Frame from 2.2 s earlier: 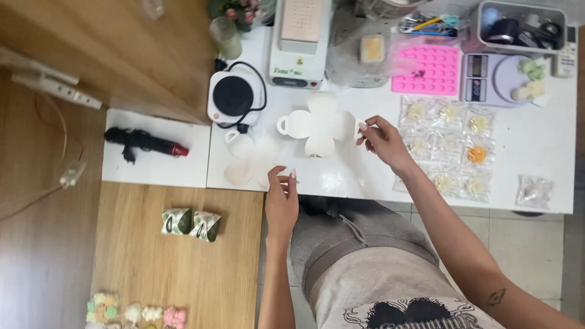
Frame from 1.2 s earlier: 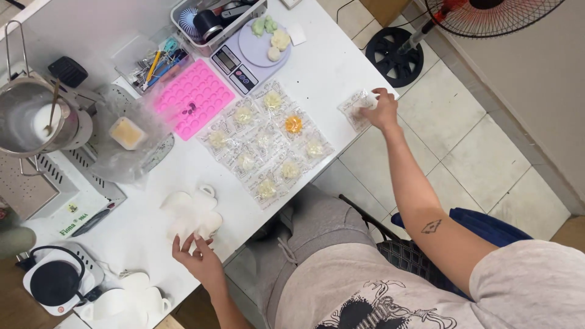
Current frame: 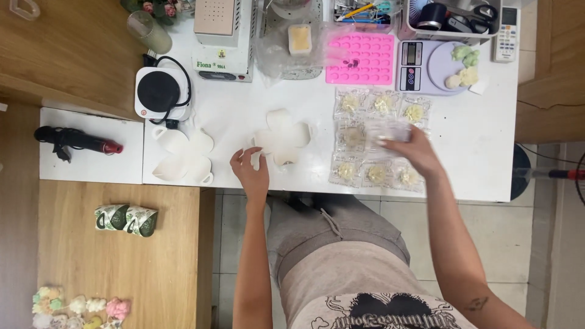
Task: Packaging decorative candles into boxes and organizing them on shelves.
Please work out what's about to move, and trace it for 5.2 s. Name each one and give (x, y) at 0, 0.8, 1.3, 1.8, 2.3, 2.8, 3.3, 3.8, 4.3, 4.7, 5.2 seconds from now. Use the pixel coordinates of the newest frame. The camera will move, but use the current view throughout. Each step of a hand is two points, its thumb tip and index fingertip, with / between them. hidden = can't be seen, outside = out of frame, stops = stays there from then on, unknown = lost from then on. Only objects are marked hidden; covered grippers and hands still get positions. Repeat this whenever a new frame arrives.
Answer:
green leaf-print gift box: (282, 138) (272, 147) (276, 145) (276, 146) (279, 145) (275, 141) (269, 136) (269, 142) (272, 147) (276, 144) (276, 142)
plastic-wrapped flower candle: (386, 137) (264, 138) (275, 141) (276, 143) (276, 143) (276, 143) hidden hidden hidden hidden hidden
left hand: (262, 157)/(258, 149) (267, 159)/(249, 143) (253, 149)/(244, 142) (248, 147)/(246, 153) (258, 160)/(253, 166) (271, 153)/(266, 148) (284, 155)/(277, 151) (273, 155)/(263, 147) (260, 152)/(261, 134) (263, 156)/(264, 135) (269, 155)/(266, 135)
right hand: (382, 143)/(393, 130) (277, 154)/(279, 122) (293, 129)/(291, 126) (293, 135)/(295, 135) (308, 133)/(312, 120) (294, 134)/(295, 127) (280, 144)/(279, 136) (282, 146)/(278, 139) stops

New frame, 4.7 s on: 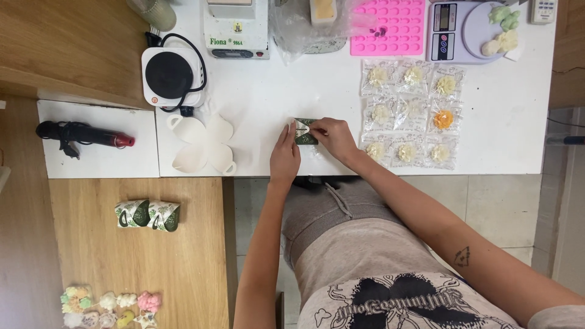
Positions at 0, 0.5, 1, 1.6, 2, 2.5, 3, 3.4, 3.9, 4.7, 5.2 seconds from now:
green leaf-print gift box: (306, 131) (306, 128) (308, 126) (313, 124) (310, 135) (301, 139) (307, 135) (312, 134) (314, 136) (315, 136) (276, 182)
left hand: (293, 143)/(292, 121) (299, 142)/(295, 122) (301, 130)/(303, 121) (296, 129)/(306, 122) (290, 120)/(300, 119) (293, 175)/(289, 179) (298, 139)/(288, 129) (306, 141)/(299, 127) (309, 139)/(301, 128) (303, 142)/(308, 137) (268, 193)/(268, 184)
right hand: (312, 132)/(310, 126) (313, 132)/(311, 127) (318, 124)/(317, 120) (320, 120)/(326, 124) (325, 113)/(305, 95) (313, 132)/(310, 130) (315, 135)/(313, 130) (318, 136)/(317, 130) (321, 132)/(322, 132) (330, 139)/(332, 123) (283, 198)/(257, 178)

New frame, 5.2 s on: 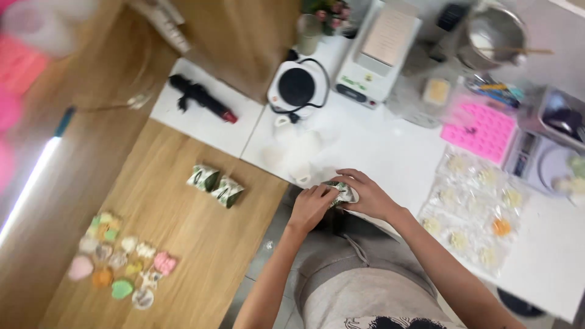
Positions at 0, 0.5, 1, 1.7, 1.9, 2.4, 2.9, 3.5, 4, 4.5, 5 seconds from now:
green leaf-print gift box: (342, 193) (242, 248) (196, 260) hidden hidden hidden hidden hidden hidden hidden hidden
left hand: (327, 200)/(332, 193) (235, 252)/(228, 254) (185, 300)/(162, 288) outside unknown
right hand: (343, 208)/(332, 180) (258, 252)/(236, 229) (216, 220)/(202, 214) unknown

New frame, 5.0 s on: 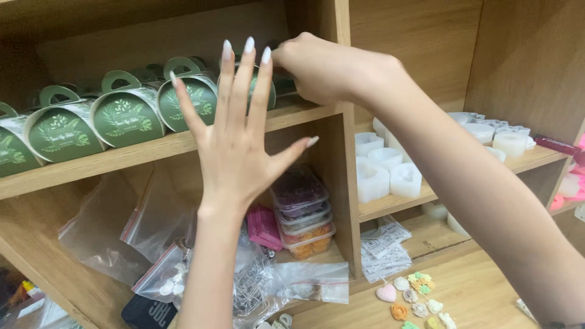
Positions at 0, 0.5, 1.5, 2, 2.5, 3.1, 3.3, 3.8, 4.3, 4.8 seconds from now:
green leaf-print gift box: (282, 79) hidden hidden hidden (269, 84) (269, 84) (269, 84) hidden hidden hidden
green leaf-print gift box: hidden outside outside outside outside (321, 81) (317, 90) (299, 79) (306, 76) (307, 83)
left hand: (313, 137)/(263, 61) outside outside outside outside/(398, 324) (365, 234)/(321, 187) (354, 232)/(314, 190) (354, 233)/(319, 197) (345, 244)/(315, 205) (344, 259)/(318, 224)
right hand: (310, 79)/(291, 75) outside outside/(574, 324) outside outside (316, 129)/(323, 73) (308, 135)/(312, 84) (301, 130)/(304, 107) (303, 123)/(321, 120) (299, 130)/(316, 114)

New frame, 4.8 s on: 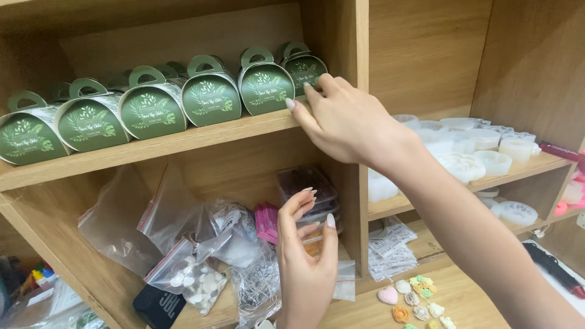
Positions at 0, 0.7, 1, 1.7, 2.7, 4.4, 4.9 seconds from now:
green leaf-print gift box: (303, 70) hidden hidden hidden hidden (269, 67) hidden
green leaf-print gift box: (530, 272) (530, 272) (530, 272) (510, 286) (408, 325) (305, 82) hidden
left hand: (331, 224)/(309, 193) outside outside outside outside/(362, 306) outside/(325, 291) unknown
right hand: (295, 108)/(310, 97) outside outside (492, 314)/(517, 297) outside/(406, 328) (331, 193)/(329, 141) outside

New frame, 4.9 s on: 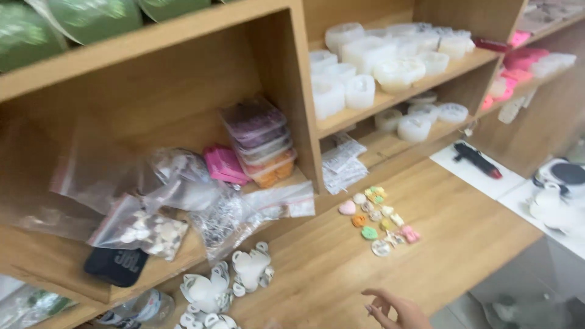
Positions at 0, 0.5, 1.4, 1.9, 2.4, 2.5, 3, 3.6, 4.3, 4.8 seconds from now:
green leaf-print gift box: (553, 208) (553, 208) (553, 208) (550, 219) (566, 240) outside outside (575, 260) (581, 256) outside
plastic-wrapped flower candle: outside outside outside outside outside outside outside (564, 273) (568, 278) (570, 280)
right hand: (371, 307)/(365, 289) (425, 324)/(426, 326) outside outside outside outside outside (578, 279)/(571, 263) outside outside

